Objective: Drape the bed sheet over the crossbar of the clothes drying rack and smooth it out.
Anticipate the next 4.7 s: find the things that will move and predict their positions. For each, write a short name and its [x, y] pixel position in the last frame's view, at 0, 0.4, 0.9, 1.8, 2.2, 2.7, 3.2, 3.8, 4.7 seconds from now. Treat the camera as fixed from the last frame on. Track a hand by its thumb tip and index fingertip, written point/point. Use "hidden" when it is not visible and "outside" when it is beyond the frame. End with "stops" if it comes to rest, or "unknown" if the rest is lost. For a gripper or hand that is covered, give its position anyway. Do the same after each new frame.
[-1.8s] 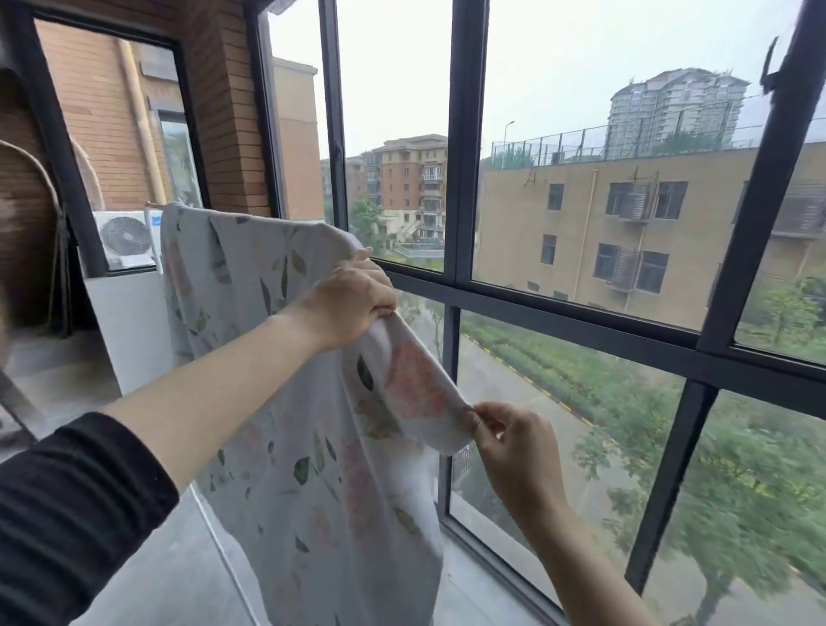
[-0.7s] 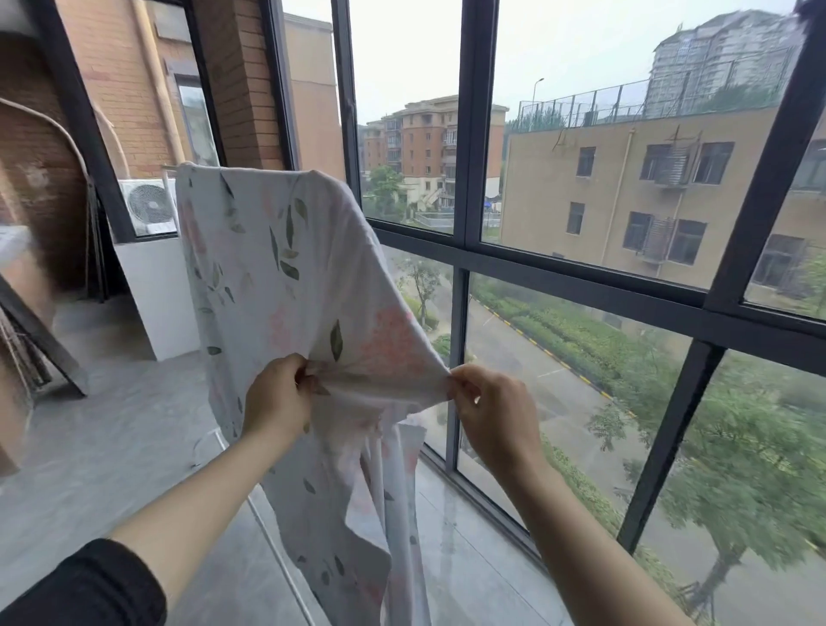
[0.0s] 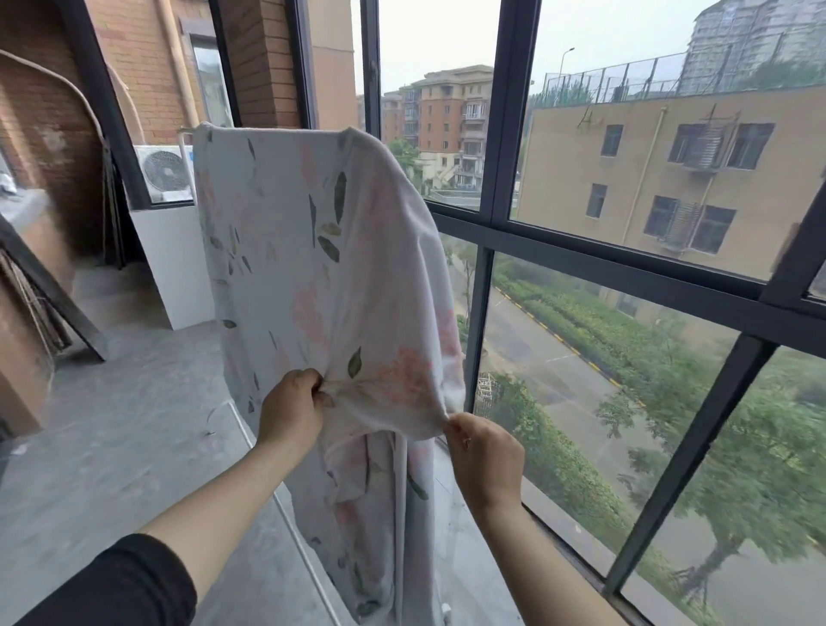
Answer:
white floral bed sheet: [329, 336] [332, 332] [337, 334] [445, 357] [455, 345] [438, 335] [394, 322] [269, 285] [262, 231]
left hand: [311, 389]/[315, 395] [312, 405]/[309, 414] [350, 325]/[344, 302] [502, 172]/[506, 136] [497, 112]/[498, 118] [470, 168]/[474, 167] [424, 199]/[430, 198] [198, 186]/[208, 189] [195, 152]/[204, 157]
right hand: [448, 426]/[446, 432] [416, 460]/[418, 458] [453, 444]/[452, 454] outside outside outside/[805, 188] [621, 206]/[609, 191] [327, 136]/[340, 107] [271, 129]/[284, 139]

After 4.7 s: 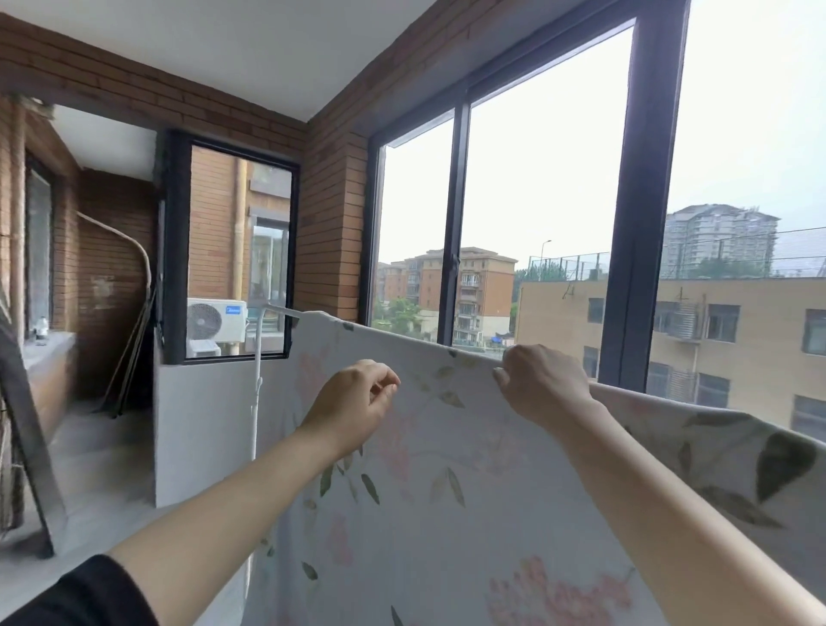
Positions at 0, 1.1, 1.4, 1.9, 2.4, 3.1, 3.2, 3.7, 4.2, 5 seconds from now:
white floral bed sheet: [478, 503] [364, 390] [352, 379] [333, 375] [334, 373] [344, 375] [346, 375] [342, 369] [358, 365] [369, 374]
left hand: [391, 381]/[396, 386] [312, 331]/[316, 325] [299, 328]/[300, 322] [301, 318]/[305, 329] [326, 297]/[312, 303] [339, 306]/[322, 308] [342, 304]/[327, 309] [328, 324]/[328, 314] [323, 328]/[329, 331] [344, 325]/[338, 315]
right hand: [500, 360]/[515, 373] [348, 319]/[354, 326] [333, 314]/[339, 323] [326, 313]/[337, 324] [331, 315]/[340, 326] [339, 323]/[340, 322] [340, 321]/[340, 321] [344, 305]/[344, 302] [346, 321]/[337, 323] [372, 304]/[370, 300]

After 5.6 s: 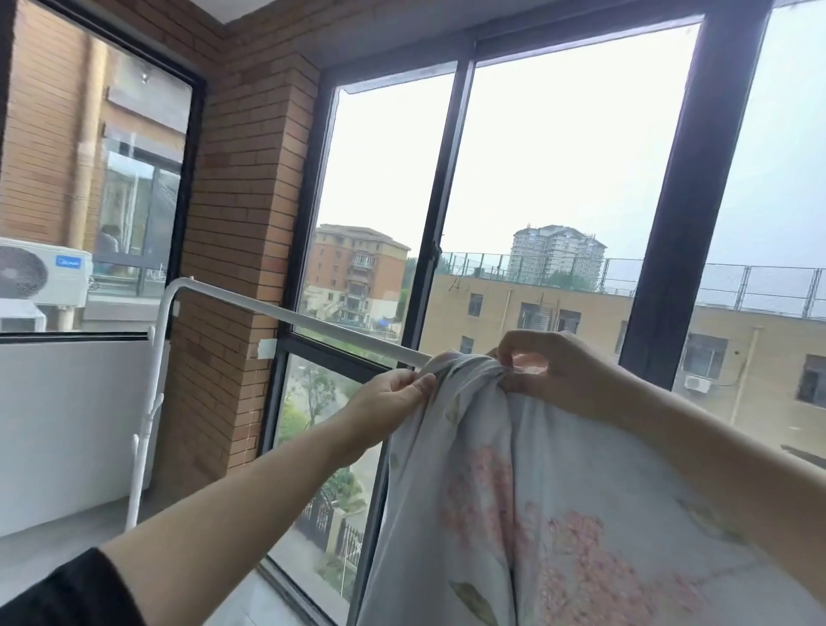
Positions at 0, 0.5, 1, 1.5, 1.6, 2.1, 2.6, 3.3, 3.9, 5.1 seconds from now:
white floral bed sheet: [574, 516] [542, 496] [516, 486] [470, 474] [454, 469] [422, 459] [419, 440] [390, 427] [370, 432] [332, 404]
left hand: [438, 378]/[442, 392] [389, 286]/[398, 306] [417, 339]/[382, 352] [351, 323]/[341, 324] [342, 329]/[338, 331] [327, 309]/[325, 334] [347, 325]/[339, 324] [304, 304]/[295, 305] [309, 318]/[307, 310] [279, 311]/[264, 294]
right hand: [496, 382]/[507, 374] [518, 396]/[510, 359] [445, 372]/[467, 388] [454, 373]/[478, 388] [443, 371]/[471, 384] [365, 333]/[382, 352] [370, 332]/[392, 351] [369, 331]/[396, 351] [346, 323]/[362, 341] [319, 318]/[325, 332]

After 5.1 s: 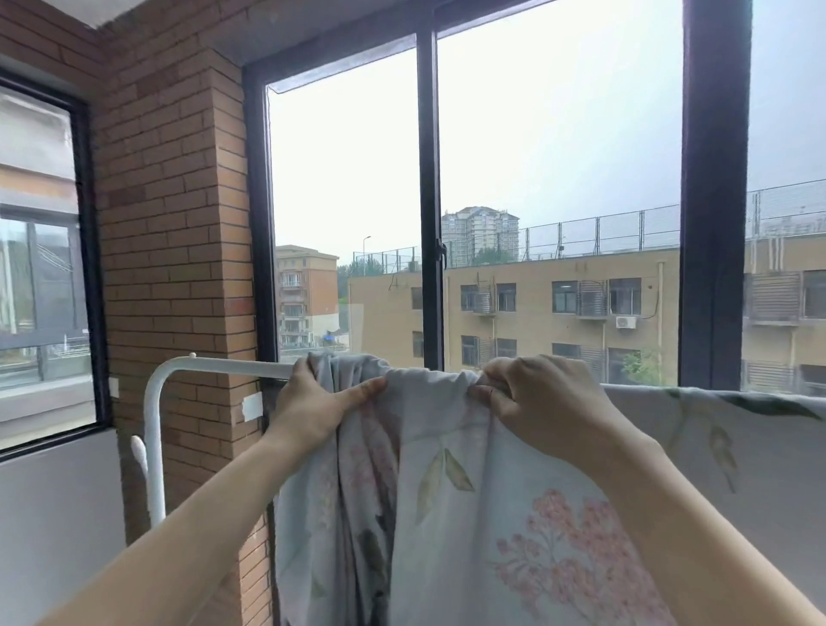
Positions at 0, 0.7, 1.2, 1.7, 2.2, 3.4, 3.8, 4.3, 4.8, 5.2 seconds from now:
white floral bed sheet: [549, 503] [506, 504] [466, 504] [443, 504] [410, 500] [330, 482] [313, 476] [309, 476] [278, 474] [293, 470]
left hand: [386, 378]/[331, 356] [328, 345]/[303, 337] [299, 350]/[281, 356] [302, 350]/[285, 355] [302, 358]/[285, 363] [243, 327]/[233, 333] [238, 339]/[226, 348] [239, 342]/[226, 352] [204, 381]/[182, 366] [196, 393]/[224, 399]
right hand: [471, 376]/[509, 398] [470, 369]/[498, 394] [450, 386]/[495, 390] [330, 358]/[351, 372] [320, 365]/[356, 387] [320, 357]/[357, 393] [320, 354]/[354, 388] [252, 354]/[274, 384] [240, 354]/[267, 384] [255, 354]/[275, 381]

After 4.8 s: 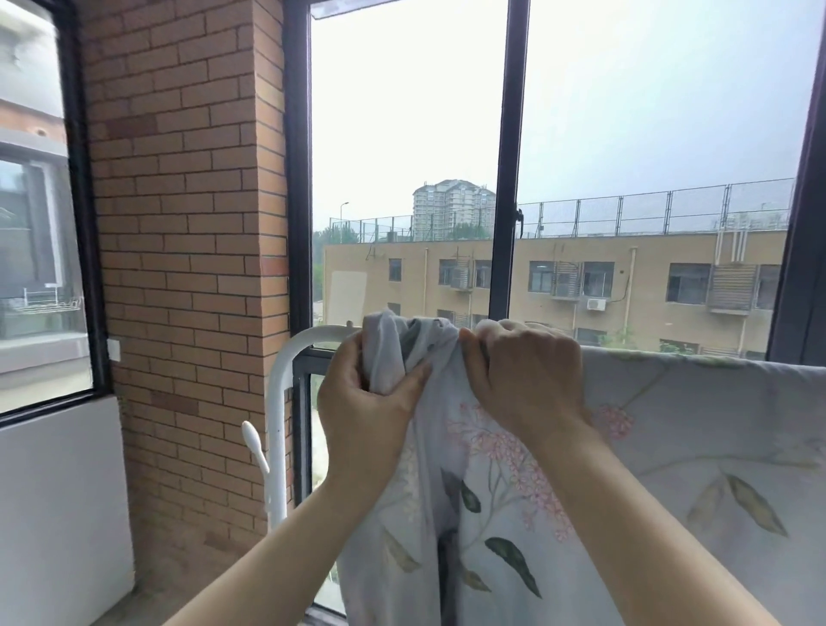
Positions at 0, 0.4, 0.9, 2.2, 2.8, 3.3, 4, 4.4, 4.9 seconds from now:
white floral bed sheet: [574, 484] [580, 475] [539, 470] [412, 455] [425, 458] [367, 451] [283, 479] [256, 464] [188, 468]
left hand: [432, 358]/[396, 336] [424, 373]/[436, 380] [359, 294]/[335, 329] [292, 316]/[297, 338] [276, 375]/[275, 402] [249, 387]/[249, 414] [225, 406]/[240, 421] [187, 420]/[221, 433] [202, 459]/[225, 451]
right hand: [465, 323]/[488, 363] [471, 325]/[494, 359] [465, 323]/[488, 359] [370, 324]/[390, 346] [367, 323]/[390, 344] [303, 325]/[328, 340] [303, 322]/[322, 341] [273, 344]/[299, 324] [182, 453]/[226, 415]

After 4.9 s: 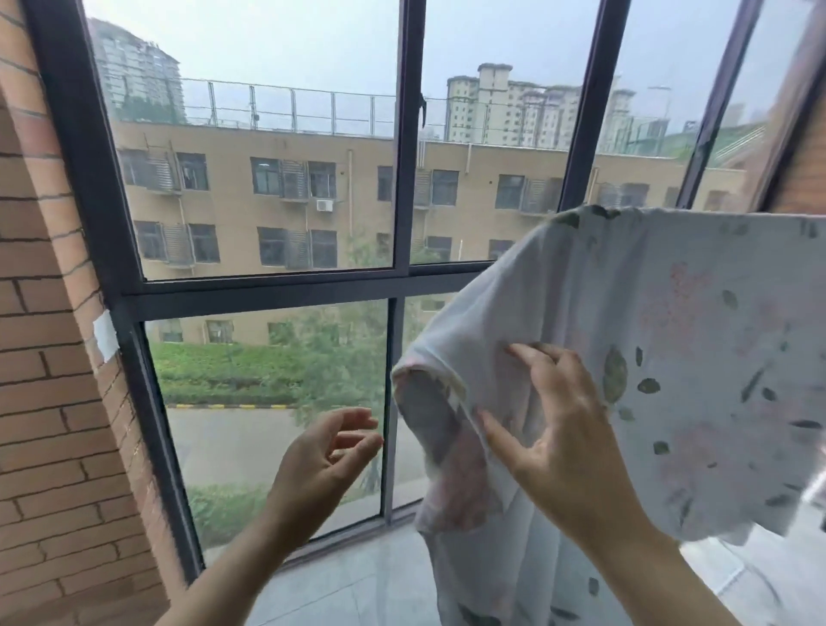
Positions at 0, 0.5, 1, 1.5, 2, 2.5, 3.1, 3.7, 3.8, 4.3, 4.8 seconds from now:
white floral bed sheet: [619, 394] [593, 400] [491, 402] [444, 414] [431, 396] [402, 404] [399, 419] [380, 406] [386, 408] [363, 403] [358, 402]
left hand: [381, 432]/[375, 413] [437, 435]/[436, 410] [366, 327]/[373, 330] [388, 403]/[390, 381] [372, 370]/[361, 341] [347, 361]/[345, 375] [352, 332]/[363, 351] [336, 329]/[359, 360] [330, 329]/[358, 360] [323, 379]/[328, 333] [319, 366]/[317, 356]
right hand: [474, 412]/[504, 346] [514, 426]/[522, 450] [540, 401]/[553, 378] [475, 415]/[482, 421] [490, 389]/[489, 403] [463, 326]/[476, 391] [439, 309]/[442, 360] [396, 387]/[407, 345] [408, 392]/[433, 320] [392, 328]/[387, 337] [359, 399]/[391, 361]

